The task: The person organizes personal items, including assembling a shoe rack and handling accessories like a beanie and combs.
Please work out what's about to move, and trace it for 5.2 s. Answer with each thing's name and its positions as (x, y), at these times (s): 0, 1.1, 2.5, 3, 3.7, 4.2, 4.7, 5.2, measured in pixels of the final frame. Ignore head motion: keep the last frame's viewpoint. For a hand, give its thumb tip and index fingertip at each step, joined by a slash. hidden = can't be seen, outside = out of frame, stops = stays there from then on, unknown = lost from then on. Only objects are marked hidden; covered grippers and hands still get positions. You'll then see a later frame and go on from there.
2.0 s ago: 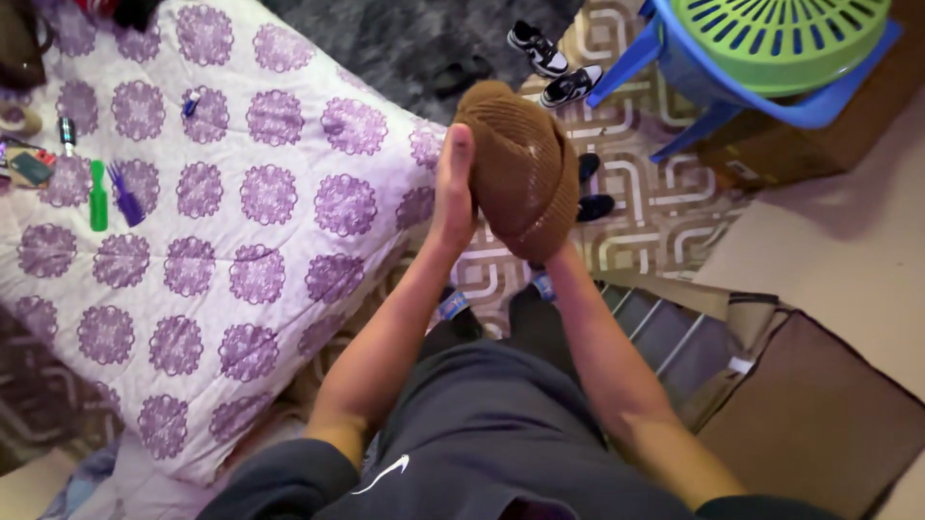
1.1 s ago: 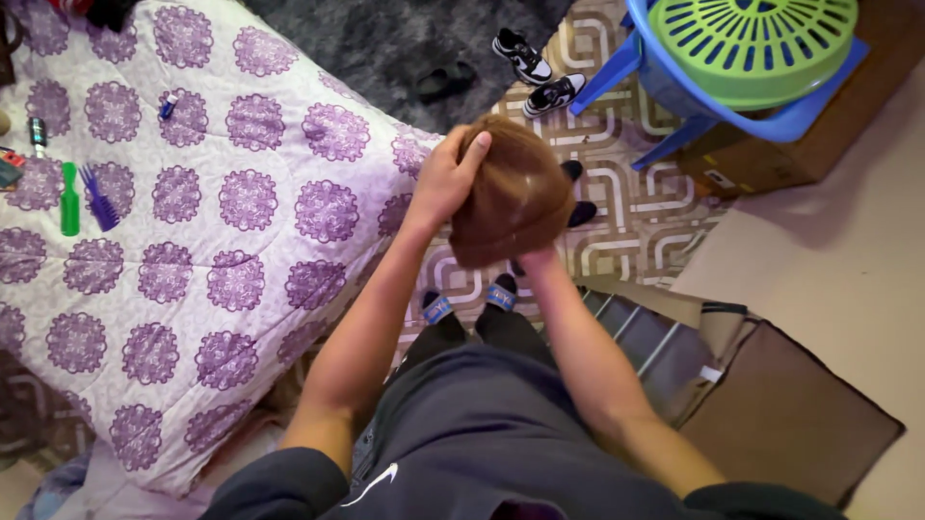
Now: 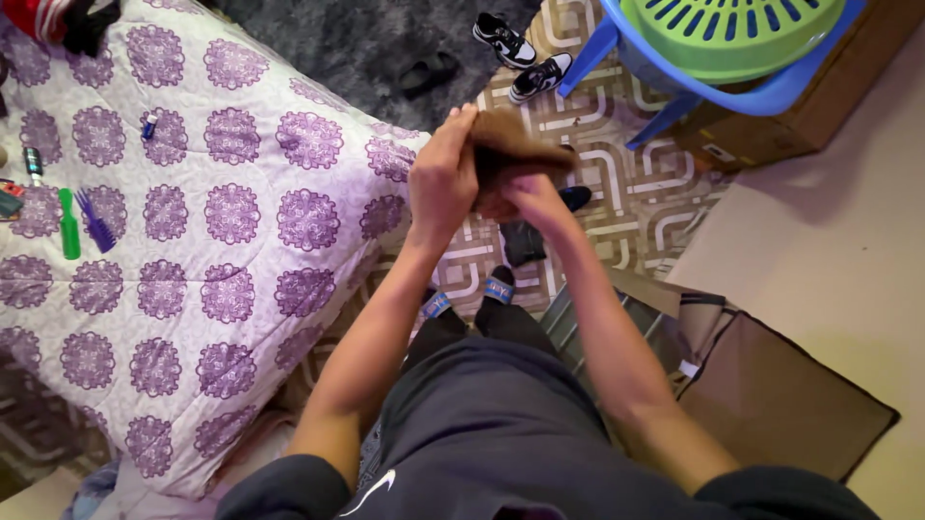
brown knit beanie: (509, 156) (509, 116) (403, 109) (365, 167) (231, 206) (120, 218) (157, 179) (144, 162)
left hand: (468, 142)/(473, 110) (506, 158)/(495, 153) (349, 141)/(366, 97) (303, 168)/(333, 134) (161, 228)/(188, 194) (72, 248)/(94, 208) (107, 197)/(130, 173) (77, 178)/(100, 169)
right hand: (500, 185)/(488, 191) (548, 135)/(513, 110) (515, 83)/(508, 66) (448, 125)/(445, 111) (255, 159)/(260, 153) (138, 119)/(141, 110) (194, 80)/(207, 94) (149, 116)/(155, 134)

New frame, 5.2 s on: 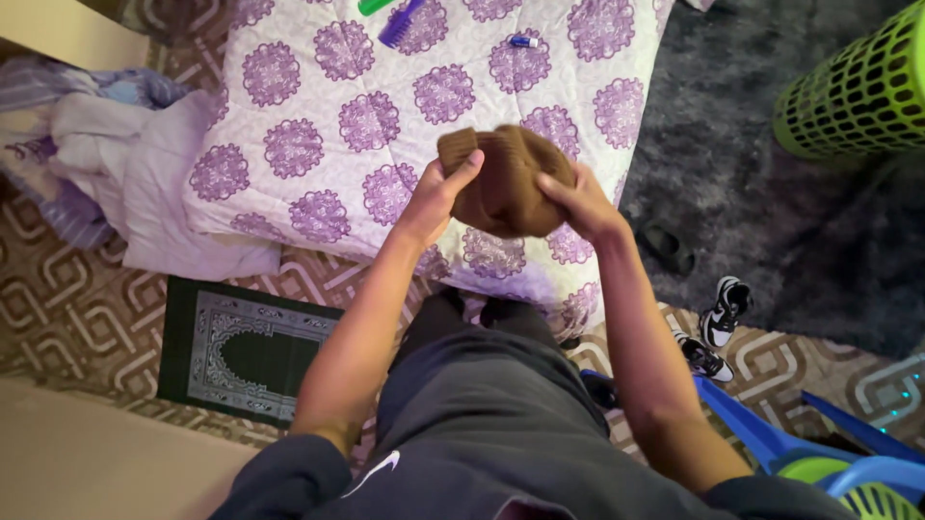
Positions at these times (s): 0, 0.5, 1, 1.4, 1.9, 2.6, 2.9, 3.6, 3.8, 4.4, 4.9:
brown knit beanie: (507, 181) (500, 183) (501, 148) (466, 192) (328, 243) (173, 238) (108, 177) (14, 132) outside outside outside
left hand: (473, 155)/(486, 151) (471, 158)/(495, 155) (479, 145)/(499, 131) (422, 176)/(433, 161) (249, 237)/(286, 213) (75, 228)/(123, 214) (6, 145)/(56, 137) outside outside outside outside
right hand: (554, 168)/(535, 153) (542, 162)/(530, 143) (512, 136)/(508, 84) (557, 168)/(503, 160) (360, 210)/(352, 201) (183, 157)/(194, 210) (93, 113)/(77, 152) (34, 100)/outside (2, 95)/outside (1, 52)/outside outside

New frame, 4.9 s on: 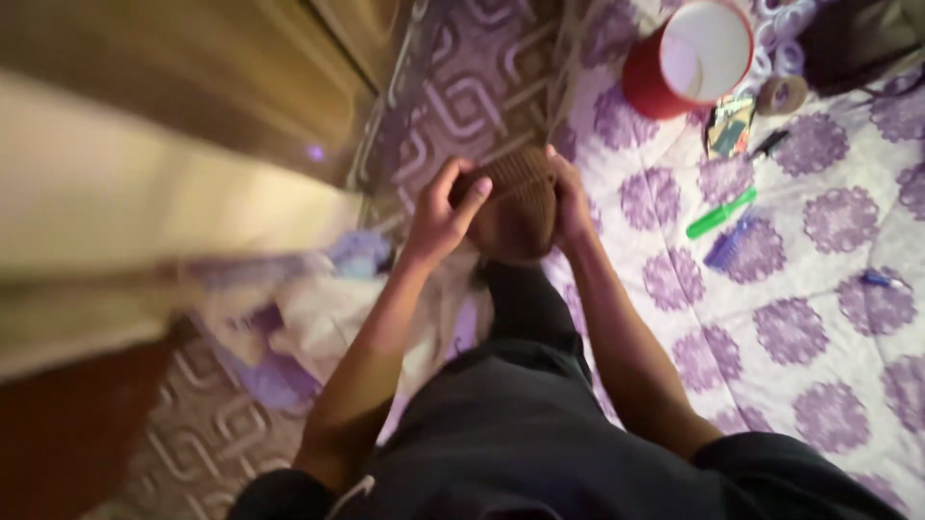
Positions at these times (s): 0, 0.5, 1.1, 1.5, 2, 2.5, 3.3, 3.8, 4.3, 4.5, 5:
brown knit beanie: (509, 202) (583, 46) outside outside outside outside outside outside outside outside outside
wooden wardrobe door: (340, 36) (340, 36) (340, 36) (340, 36) (340, 36) outside outside outside outside stops
left hand: (485, 182)/(477, 175) outside outside outside outside outside outside outside outside outside outside
right hand: (558, 160)/(535, 150) (605, 17)/(609, 38) outside outside outside outside outside outside outside outside outside

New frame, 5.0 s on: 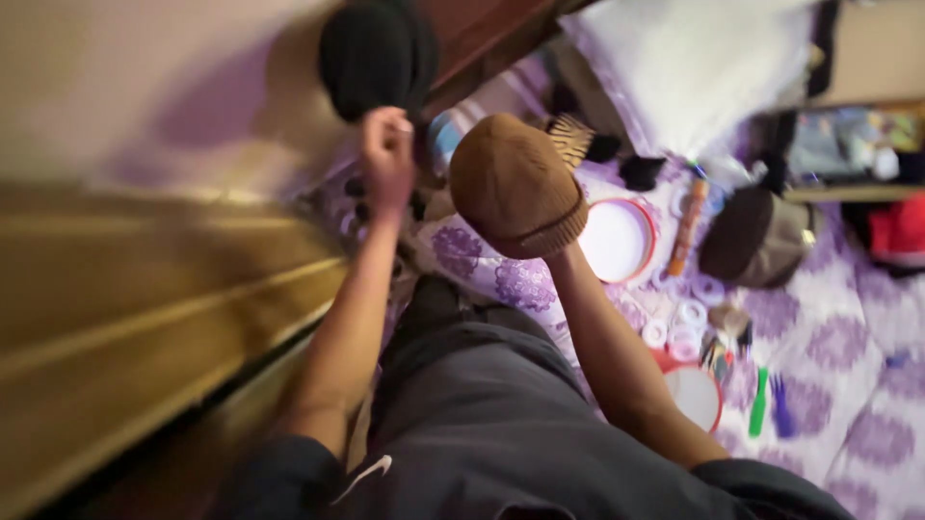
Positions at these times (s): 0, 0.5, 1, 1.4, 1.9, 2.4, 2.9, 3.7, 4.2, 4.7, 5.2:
brown knit beanie: (516, 185) (525, 176) (522, 187) (511, 166) (497, 115) (413, 134) (377, 121) (382, 105) (362, 60) (377, 77) (381, 80)
left hand: (406, 120)/(399, 113) (367, 76)/(326, 36) (335, 41)/(315, 22) (335, 39)/(315, 15) (372, 103)/(378, 114) (335, 135)/(348, 112) (281, 98)/(325, 84) (283, 80)/(310, 73) (278, 38)/(314, 31) (333, 128)/(349, 117) (349, 132)/(338, 103)
right hand: (527, 194)/(527, 169) (559, 183)/(542, 162) (553, 183)/(534, 163) (554, 160)/(536, 141) (524, 118)/(510, 96) (471, 114)/(453, 107) (439, 55)/(430, 63) (417, 26)/(411, 40) outside (438, 34)/(427, 31) (447, 71)/(447, 66)

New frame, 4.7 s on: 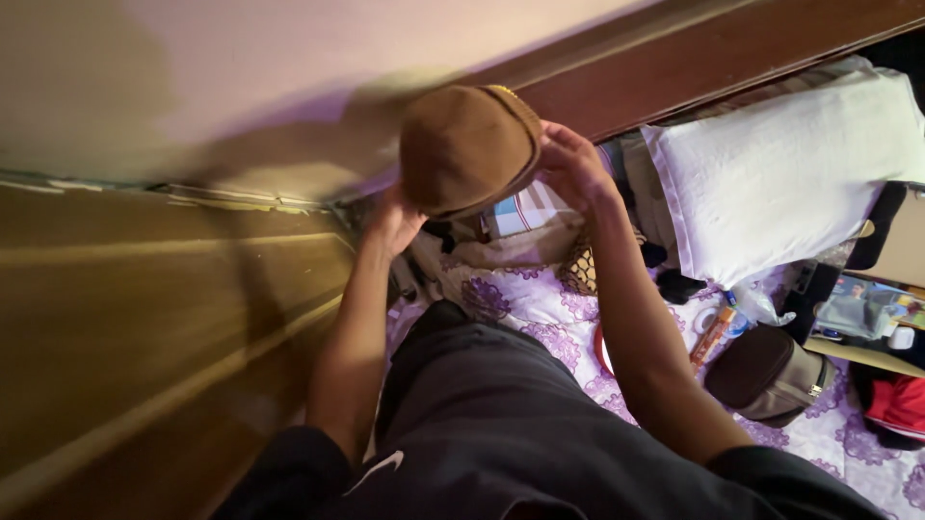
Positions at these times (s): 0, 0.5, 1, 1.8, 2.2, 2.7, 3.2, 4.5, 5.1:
left hand: (409, 176)/(426, 169) (425, 186)/(422, 157) (439, 109)/(437, 98) (447, 103)/(457, 110) (424, 132)/(440, 130) (425, 179)/(433, 172) (411, 151)/(415, 151) (468, 160)/(446, 132) (397, 173)/(404, 163)
right hand: (542, 138)/(530, 128) (535, 162)/(535, 156) (523, 115)/(527, 98) (496, 89)/(500, 97) (525, 98)/(526, 110) (538, 173)/(534, 168) (532, 113)/(538, 105) (536, 110)/(540, 119) (551, 103)/(549, 127)

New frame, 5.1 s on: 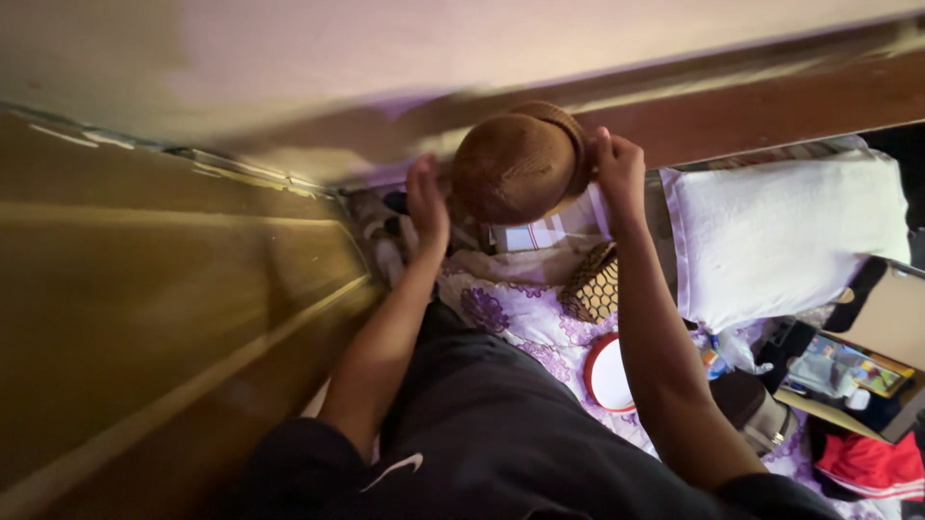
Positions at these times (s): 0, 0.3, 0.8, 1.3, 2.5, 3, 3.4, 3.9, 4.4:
left hand: (427, 171)/(434, 162) (461, 182)/(474, 183) (463, 184)/(468, 183) (460, 185)/(470, 176) (464, 194)/(474, 194) (605, 317)/(611, 280) (628, 360)/(640, 331) (599, 503)/(623, 493) outside
right hand: (597, 130)/(589, 152) (586, 150)/(578, 168) (596, 147)/(594, 153) (602, 138)/(589, 143) (594, 166)/(595, 159) (605, 287)/(601, 262) (631, 383)/(617, 334) outside/(644, 470) outside

